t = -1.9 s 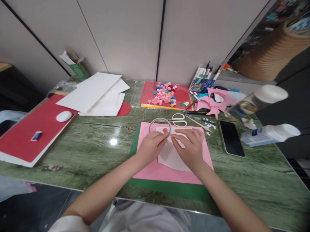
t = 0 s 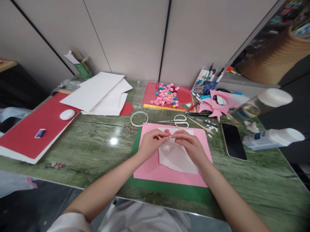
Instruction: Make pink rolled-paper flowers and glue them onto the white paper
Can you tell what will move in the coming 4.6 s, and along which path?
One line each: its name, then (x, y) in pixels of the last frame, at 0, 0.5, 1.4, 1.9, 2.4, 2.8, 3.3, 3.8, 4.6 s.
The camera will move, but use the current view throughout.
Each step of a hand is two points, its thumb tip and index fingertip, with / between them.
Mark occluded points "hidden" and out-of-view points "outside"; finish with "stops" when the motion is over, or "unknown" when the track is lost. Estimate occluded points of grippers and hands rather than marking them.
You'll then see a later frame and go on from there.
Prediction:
left hand: (169, 138)/(170, 137) (166, 137)/(166, 139) (169, 142)/(171, 142) (164, 135)/(168, 132) (160, 110)/(164, 109) (164, 105)/(166, 105) (169, 103)/(168, 101) (172, 140)/(173, 136) (173, 141)/(173, 138)
right hand: (177, 141)/(172, 138) (177, 143)/(168, 137) (176, 142)/(175, 141) (178, 142)/(178, 144) (186, 138)/(185, 139) (189, 135)/(189, 135) (191, 133)/(191, 133) (178, 139)/(179, 142) (176, 141)/(176, 143)

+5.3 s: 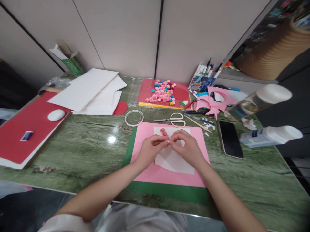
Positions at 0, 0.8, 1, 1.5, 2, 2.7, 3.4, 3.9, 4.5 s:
pink rolled-paper flower: (169, 142) (167, 142) (167, 142) (167, 144) (167, 146) (168, 149) (169, 147) (168, 146) (167, 145)
left hand: (169, 143)/(169, 139) (169, 142)/(167, 139) (169, 142)/(167, 140) (168, 143)/(167, 140) (169, 146)/(167, 140) (170, 151)/(168, 146) (169, 147)/(168, 140) stops
right hand: (172, 142)/(172, 144) (170, 142)/(171, 145) (172, 140)/(173, 145) (175, 136)/(175, 141) stops

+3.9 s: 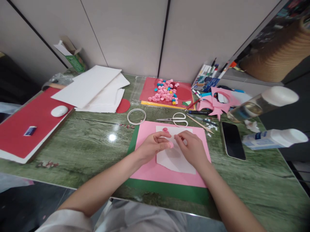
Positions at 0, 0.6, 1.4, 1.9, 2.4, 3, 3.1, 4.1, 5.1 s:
pink rolled-paper flower: (171, 146) (170, 144) (170, 139) stops
right hand: (177, 137)/(178, 142) (177, 137)/(178, 140) (175, 140)/(174, 139) (176, 140)/(174, 139) (174, 143)/(171, 142) stops

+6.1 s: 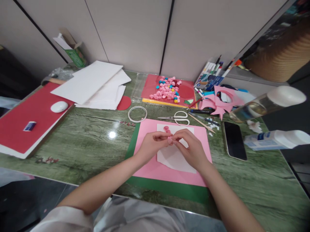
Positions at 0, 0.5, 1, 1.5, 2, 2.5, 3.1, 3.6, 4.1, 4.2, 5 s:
left hand: (173, 140)/(173, 136) (173, 140)/(173, 136) (172, 141)/(173, 137) (171, 140)/(174, 136) (170, 141)/(175, 137) (172, 143)/(175, 137) (170, 142)/(174, 137) (173, 143)/(175, 138) (171, 141)/(172, 136) (170, 140)/(171, 135) (166, 135)/(168, 131)
right hand: (175, 141)/(173, 140) (175, 141)/(173, 141) (176, 141)/(172, 141) (176, 141)/(175, 143) (175, 141)/(175, 144) (176, 143)/(177, 145) (175, 141)/(176, 144) (176, 143)/(177, 145) (176, 142)/(178, 145) (177, 142)/(178, 145) (217, 127)/(213, 124)

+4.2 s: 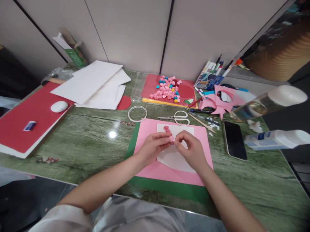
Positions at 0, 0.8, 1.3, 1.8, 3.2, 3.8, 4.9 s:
white paper with glued pink flowers: (175, 150) (175, 150) (176, 149) (169, 154) stops
pink rolled-paper flower: (172, 139) (167, 134) (156, 122) (162, 127) (166, 132) (162, 132) (162, 132)
left hand: (170, 140)/(171, 135) (166, 135)/(168, 131) (156, 123)/(156, 119) (161, 130)/(163, 124) (152, 134)/(158, 132) (154, 137)/(157, 134) (155, 136)/(160, 133)
right hand: (177, 142)/(178, 145) (217, 127)/(214, 124) (200, 130)/(198, 129) (188, 134)/(186, 134) (168, 132)/(171, 136) (165, 133)/(166, 136) (165, 133)/(166, 136)

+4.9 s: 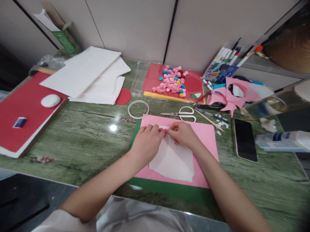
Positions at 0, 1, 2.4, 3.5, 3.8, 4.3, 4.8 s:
thin roll of white tape: (139, 110) (138, 109) (162, 119) (160, 119) (159, 119) (159, 119) (138, 108)
left hand: (158, 136)/(164, 132) (140, 121)/(145, 113) (163, 128)/(167, 121) (165, 131)/(170, 123) (164, 131)/(170, 124) (165, 134)/(170, 128) (146, 115)/(149, 110)
right hand: (169, 132)/(170, 135) (165, 131)/(171, 134) (173, 125)/(175, 129) (178, 127)/(173, 123) (176, 128)/(173, 125) (176, 128)/(175, 129) (186, 121)/(182, 119)

